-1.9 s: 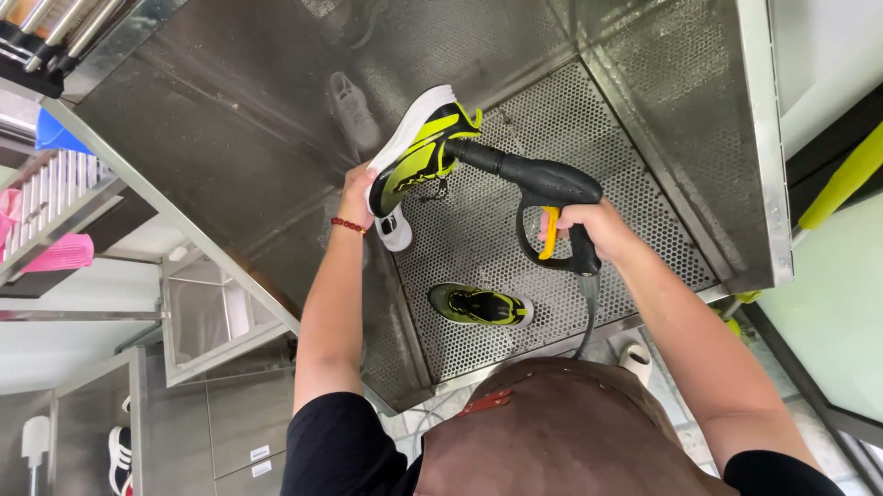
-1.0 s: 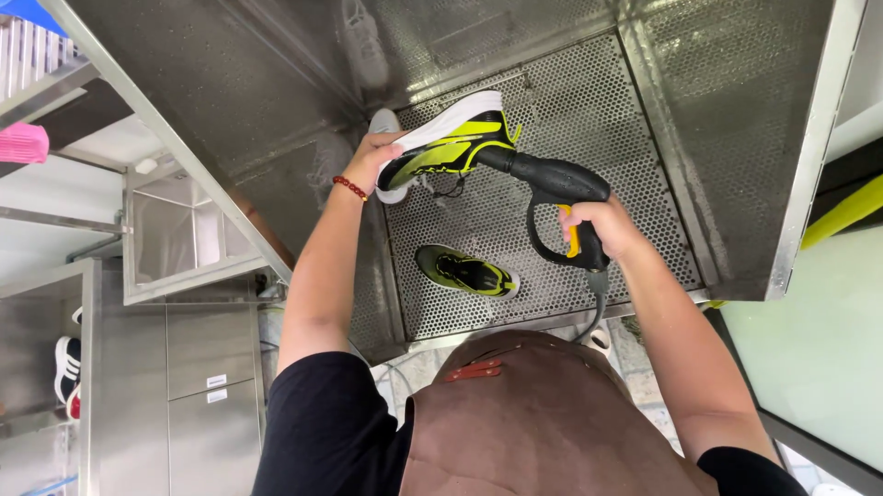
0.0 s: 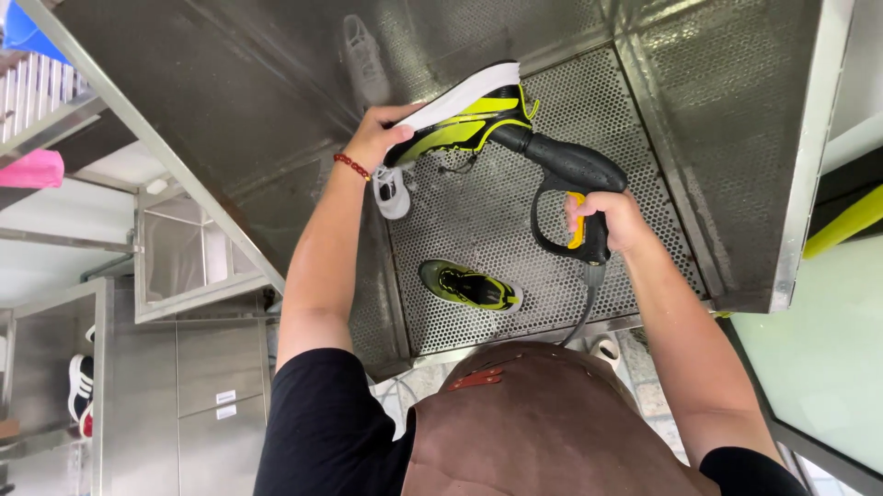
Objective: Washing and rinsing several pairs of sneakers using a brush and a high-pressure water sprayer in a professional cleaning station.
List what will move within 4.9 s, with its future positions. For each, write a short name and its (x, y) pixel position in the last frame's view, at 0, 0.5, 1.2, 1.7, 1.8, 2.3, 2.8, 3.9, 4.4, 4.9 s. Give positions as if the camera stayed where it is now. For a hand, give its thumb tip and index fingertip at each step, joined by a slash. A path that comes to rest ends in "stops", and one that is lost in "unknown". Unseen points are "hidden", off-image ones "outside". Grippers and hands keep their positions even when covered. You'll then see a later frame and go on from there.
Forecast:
neon yellow and black sneaker: (458, 117) (458, 124) (418, 103) (434, 129) (410, 120) (417, 120) (450, 113) (438, 121) (439, 128) (414, 66)
black spray gun with yellow trigger: (568, 165) (570, 170) (566, 171) (529, 180) (533, 181) (537, 198) (533, 212) (541, 219) (530, 236) (554, 229)
left hand: (412, 135)/(425, 109) (411, 137)/(426, 109) (374, 128)/(393, 117) (395, 138)/(414, 130) (384, 135)/(406, 131) (382, 131)/(399, 128) (430, 143)/(418, 123) (420, 142)/(410, 127) (406, 143)/(406, 135) (405, 116)/(397, 94)
right hand: (585, 208)/(572, 202) (588, 211)/(576, 203) (576, 222)/(559, 207) (539, 225)/(551, 220) (543, 226)/(554, 219) (555, 240)/(565, 234) (550, 259)/(560, 248) (555, 268)/(568, 261) (544, 286)/(558, 277) (558, 298)/(571, 281)

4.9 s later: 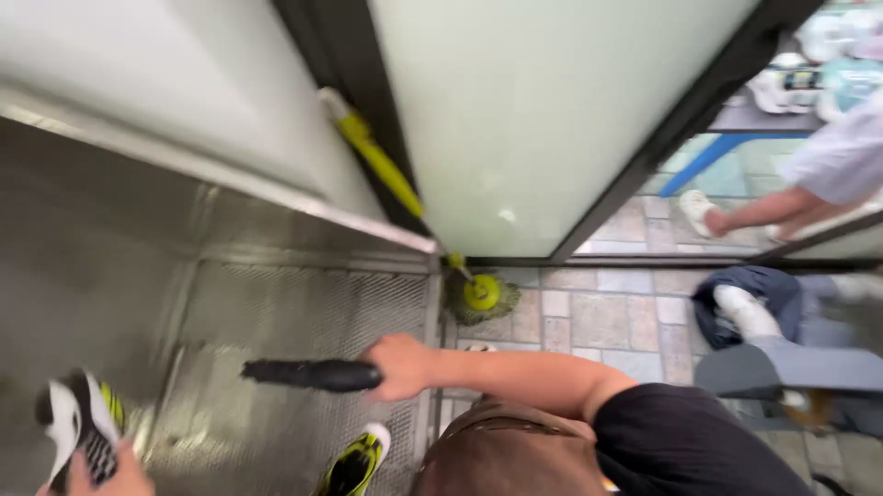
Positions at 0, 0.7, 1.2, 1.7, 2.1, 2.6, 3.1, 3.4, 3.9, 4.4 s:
neon yellow and black sneaker: (83, 427) (190, 380) (197, 398) (187, 414) (214, 381) (163, 406) (206, 418) (255, 405) (262, 381) (264, 384)
black spray gun with yellow trigger: (317, 373) (341, 386) (347, 382) (357, 370) (349, 373) (339, 367) (354, 369) (373, 357) (378, 376) (376, 391)
left hand: (128, 458)/(95, 461) (171, 422)/(207, 382) (184, 439)/(219, 396) (165, 455)/(205, 408) (213, 415)/(197, 398) (216, 411)/(129, 436) (243, 430)/(166, 418) (260, 435)/(232, 378) (207, 384)/(205, 384) (208, 388)/(228, 370)
right hand: (377, 400)/(373, 377) (387, 398)/(387, 379) (393, 397)/(391, 378) (401, 385)/(398, 367) (390, 379)/(392, 358) (386, 382)/(386, 363) (397, 378)/(397, 360) (415, 373)/(416, 356) (421, 386)/(422, 366) (418, 402)/(419, 385)

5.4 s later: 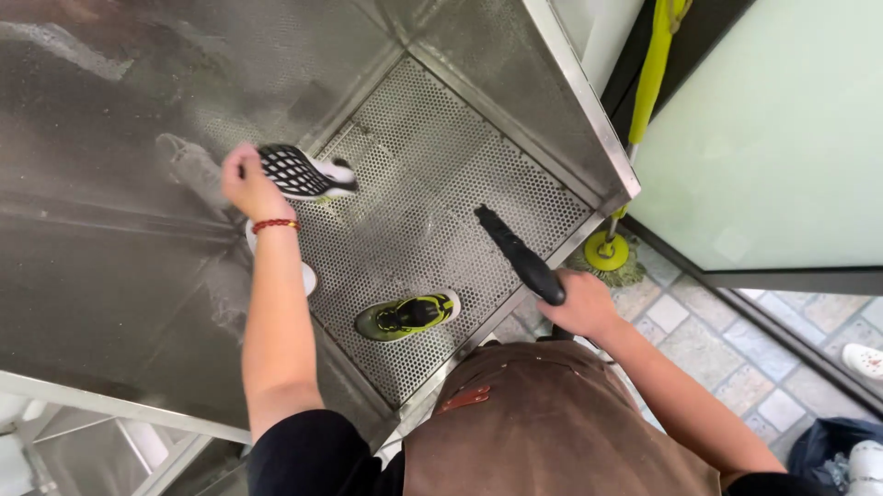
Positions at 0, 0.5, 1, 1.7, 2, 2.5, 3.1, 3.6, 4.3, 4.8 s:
neon yellow and black sneaker: (304, 174) (362, 111) (385, 71) (383, 67) (374, 60) (335, 133) stops
neon yellow and black sneaker: (407, 316) (407, 316) (407, 316) (407, 316) (407, 316) (407, 316) (373, 271) (303, 263) (257, 240) (282, 220)
black spray gun with yellow trigger: (524, 260) (572, 232) (575, 224) (552, 215) (562, 218) (540, 212) (489, 245) (407, 197) (433, 194) (422, 279)
left hand: (257, 153)/(258, 148) (348, 83)/(339, 81) (395, 73)/(383, 68) (374, 93)/(352, 95) (366, 80)/(357, 80) (357, 195)/(347, 193) (362, 269)/(356, 274) (332, 254)/(319, 252) (294, 233)/(294, 203) (271, 208)/(273, 195)
right hand: (541, 307)/(552, 291) (582, 273)/(599, 266) (580, 258)/(585, 250) (560, 249)/(565, 238) (567, 255)/(571, 244) (550, 255)/(546, 242) (515, 282)/(508, 266) (439, 234)/(419, 236) (456, 251)/(442, 241) (451, 302)/(456, 284)

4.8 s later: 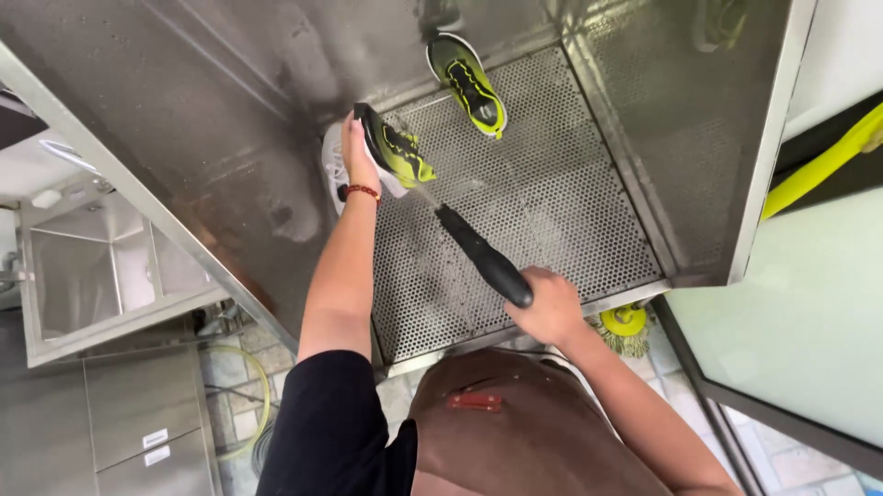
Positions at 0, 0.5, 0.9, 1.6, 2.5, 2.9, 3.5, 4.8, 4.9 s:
neon yellow and black sneaker: (393, 149) (376, 140) (380, 153) (420, 173) (408, 167) (400, 171) (408, 189) (389, 194) (390, 178)
black spray gun with yellow trigger: (488, 260) (505, 259) (502, 273) (497, 266) (498, 272) (513, 281) (528, 273) (514, 270) (494, 262)
left hand: (352, 116)/(356, 102) (334, 115)/(346, 101) (338, 120)/(338, 106) (383, 133)/(385, 141) (371, 148)/(375, 119) (358, 149)/(363, 125) (375, 156)/(375, 144) (350, 158)/(340, 154) (346, 152)/(348, 145)
right hand: (510, 296)/(520, 280) (523, 300)/(535, 287) (525, 313)/(535, 295) (518, 304)/(527, 286) (523, 314)/(533, 299) (536, 322)/(546, 307) (546, 315)/(559, 304) (526, 306)/(534, 290) (518, 305)/(527, 288)

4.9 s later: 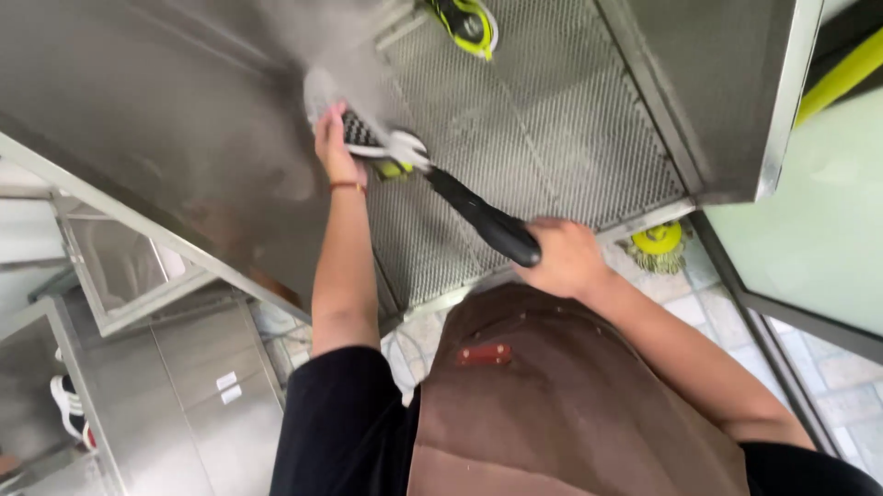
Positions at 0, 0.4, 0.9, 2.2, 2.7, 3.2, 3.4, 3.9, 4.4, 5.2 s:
neon yellow and black sneaker: (382, 143) (381, 145) (392, 147) (402, 135) (375, 62) (381, 58) (386, 53) (335, 17) (346, 43) (340, 58)
black spray gun with yellow trigger: (490, 222) (489, 227) (521, 216) (477, 228) (534, 217) (562, 209) (569, 213) (525, 165) (478, 130) (444, 151)
left hand: (332, 120)/(334, 112) (324, 122)/(342, 109) (360, 112)/(346, 110) (351, 111)/(351, 111) (357, 113)/(342, 89) (371, 105)/(359, 56) (365, 79)/(361, 36) (339, 41)/(345, 31) (350, 78)/(353, 60) (324, 60)/(354, 53)
right hand: (517, 266)/(527, 247) (525, 264)/(532, 251) (542, 263)/(553, 248) (513, 268)/(522, 251) (555, 259)/(567, 243) (575, 258)/(582, 238) (579, 259)/(581, 239) (539, 218)/(537, 198) (493, 185)/(480, 170) (475, 199)/(485, 186)

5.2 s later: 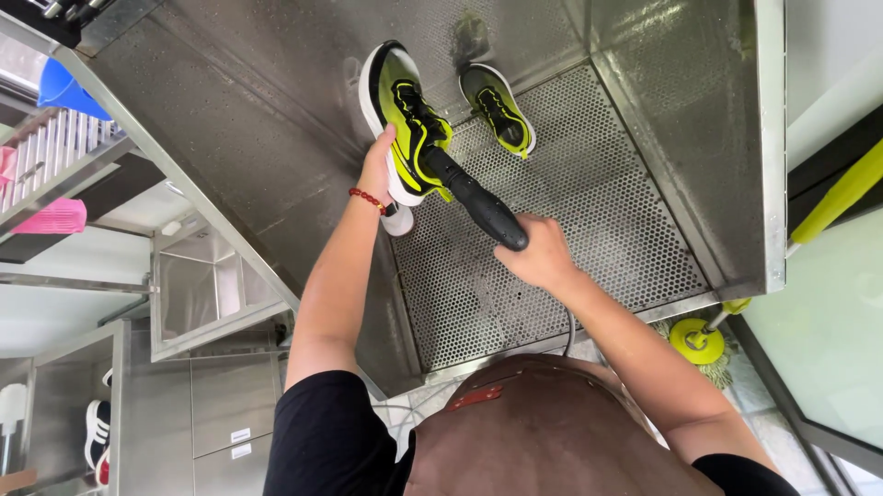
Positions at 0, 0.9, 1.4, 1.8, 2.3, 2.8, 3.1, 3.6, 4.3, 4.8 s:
neon yellow and black sneaker: (404, 124) (410, 126) (408, 119) (403, 114) (401, 122) (375, 112) (396, 100) (392, 91) (393, 97) (360, 103)
black spray gun with yellow trigger: (480, 203) (486, 196) (495, 193) (500, 196) (494, 203) (515, 216) (519, 225) (497, 219) (496, 215) (489, 218)
left hand: (391, 124)/(416, 123) (391, 128)/(416, 126) (393, 129)/(414, 128) (397, 133)/(411, 129) (395, 144)/(397, 134) (379, 142)/(366, 123) (390, 128)/(381, 91) (377, 102)/(375, 91) (369, 106)/(375, 101) (325, 113)/(350, 104)
right hand: (503, 247)/(514, 237) (501, 239)/(509, 233) (508, 238)/(506, 232) (512, 240)/(510, 232) (515, 241)/(517, 236) (536, 253)/(537, 243) (539, 261)/(546, 254) (520, 255)/(528, 246) (516, 255)/(526, 251) (510, 256)/(518, 251)

